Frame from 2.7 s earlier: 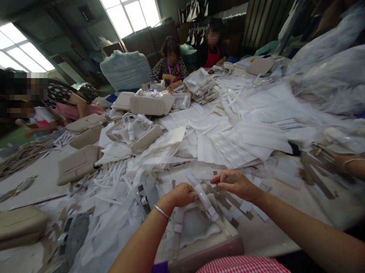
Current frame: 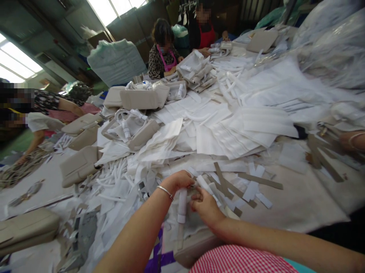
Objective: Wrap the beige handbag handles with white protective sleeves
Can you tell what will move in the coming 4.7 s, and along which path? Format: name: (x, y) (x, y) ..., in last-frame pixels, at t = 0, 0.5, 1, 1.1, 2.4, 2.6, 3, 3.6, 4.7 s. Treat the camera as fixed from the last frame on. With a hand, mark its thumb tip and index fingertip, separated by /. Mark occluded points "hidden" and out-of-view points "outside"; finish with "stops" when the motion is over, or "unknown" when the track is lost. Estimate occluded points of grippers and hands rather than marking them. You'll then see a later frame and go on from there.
beige handbag with white-wrapped handles: (198, 230) (204, 224) (202, 222) (203, 222) (202, 219) stops
right hand: (191, 202)/(191, 190) (197, 186)/(195, 189) (198, 181)/(198, 183) (198, 181)/(197, 183) (198, 181)/(201, 185) (201, 181)/(203, 184) (199, 182)/(202, 184) (197, 181)/(198, 184) (200, 190)/(199, 190)

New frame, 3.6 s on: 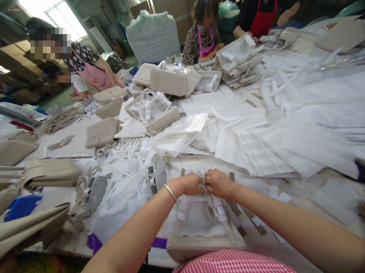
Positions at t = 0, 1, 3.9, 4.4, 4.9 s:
beige handbag with white-wrapped handles: (204, 225) (203, 224) (212, 229) (209, 229) (207, 229)
right hand: (208, 185)/(208, 188) (209, 195)/(207, 194) unknown

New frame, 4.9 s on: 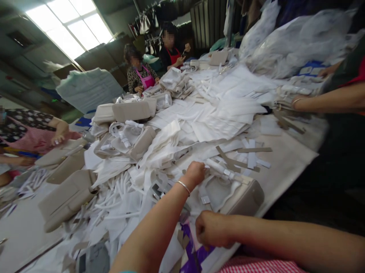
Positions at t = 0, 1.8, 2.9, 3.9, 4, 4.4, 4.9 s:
beige handbag with white-wrapped handles: (229, 193) (229, 204) (225, 205) (226, 195) (227, 194) (228, 196) (223, 193)
white foam handle sleeve: hidden hidden hidden (195, 179) (194, 179) (189, 176) (185, 178)
left hand: (205, 170)/(203, 172) (205, 173)/(205, 174) (204, 170)/(205, 171) (189, 193)/(183, 186) (192, 190)/(187, 187) (201, 193)/(196, 190) (206, 187)/(200, 185)
right hand: (202, 239)/(202, 239) (207, 172)/(207, 174) (206, 165)/(205, 166) (210, 170)/(202, 164) (208, 170)/(197, 165) (202, 168)/(195, 167) (194, 170)/(190, 176)

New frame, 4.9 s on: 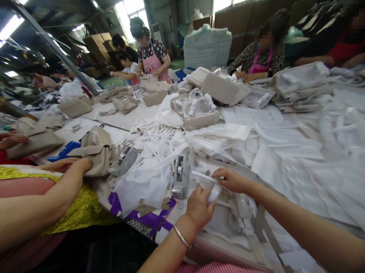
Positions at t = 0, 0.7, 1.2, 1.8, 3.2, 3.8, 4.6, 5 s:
beige handbag with white-wrapped handles: (224, 227) (220, 222) (222, 221) (224, 220) (223, 219) (223, 217) stops
white foam handle sleeve: (205, 177) (210, 184) (218, 177) (218, 178) (224, 177) (230, 180) (234, 184) (230, 178)
left hand: (214, 204)/(212, 196) (202, 188)/(199, 188) (217, 184)/(213, 186) (216, 186)/(213, 186) (218, 181)/(219, 175) (227, 182)/(224, 182) (232, 186)/(228, 186) (227, 181)/(222, 181)
right hand: (218, 182)/(211, 181) (225, 183)/(212, 175) (225, 179)/(217, 174) (222, 176)/(222, 177) (230, 188)/(228, 186) (233, 186)/(240, 187) (231, 184)/(231, 188) (232, 184)/(237, 188)

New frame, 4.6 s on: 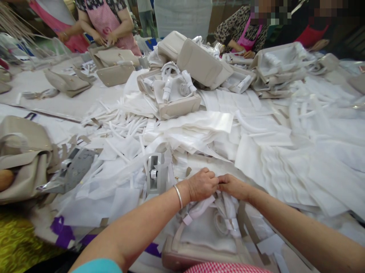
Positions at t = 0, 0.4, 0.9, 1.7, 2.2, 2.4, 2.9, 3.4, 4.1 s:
white foam handle sleeve: (218, 187) (213, 181) (215, 183) (207, 178) (206, 178) (204, 179) (199, 183) stops
left hand: (216, 190)/(211, 190) (210, 184)/(205, 185) (214, 185)/(209, 186) (198, 182)/(193, 183) (198, 191)/(196, 196) (198, 190)/(197, 194) (195, 195)/(193, 198) (198, 191)/(194, 190) (200, 189)/(195, 187)
right hand: (215, 188)/(214, 192) (216, 188)/(221, 192) (216, 186)/(222, 191) (213, 182)/(217, 188) (213, 181)/(215, 187) (212, 181)/(207, 167) (203, 180)/(205, 181) (205, 180)/(203, 181) (206, 181)/(204, 180)

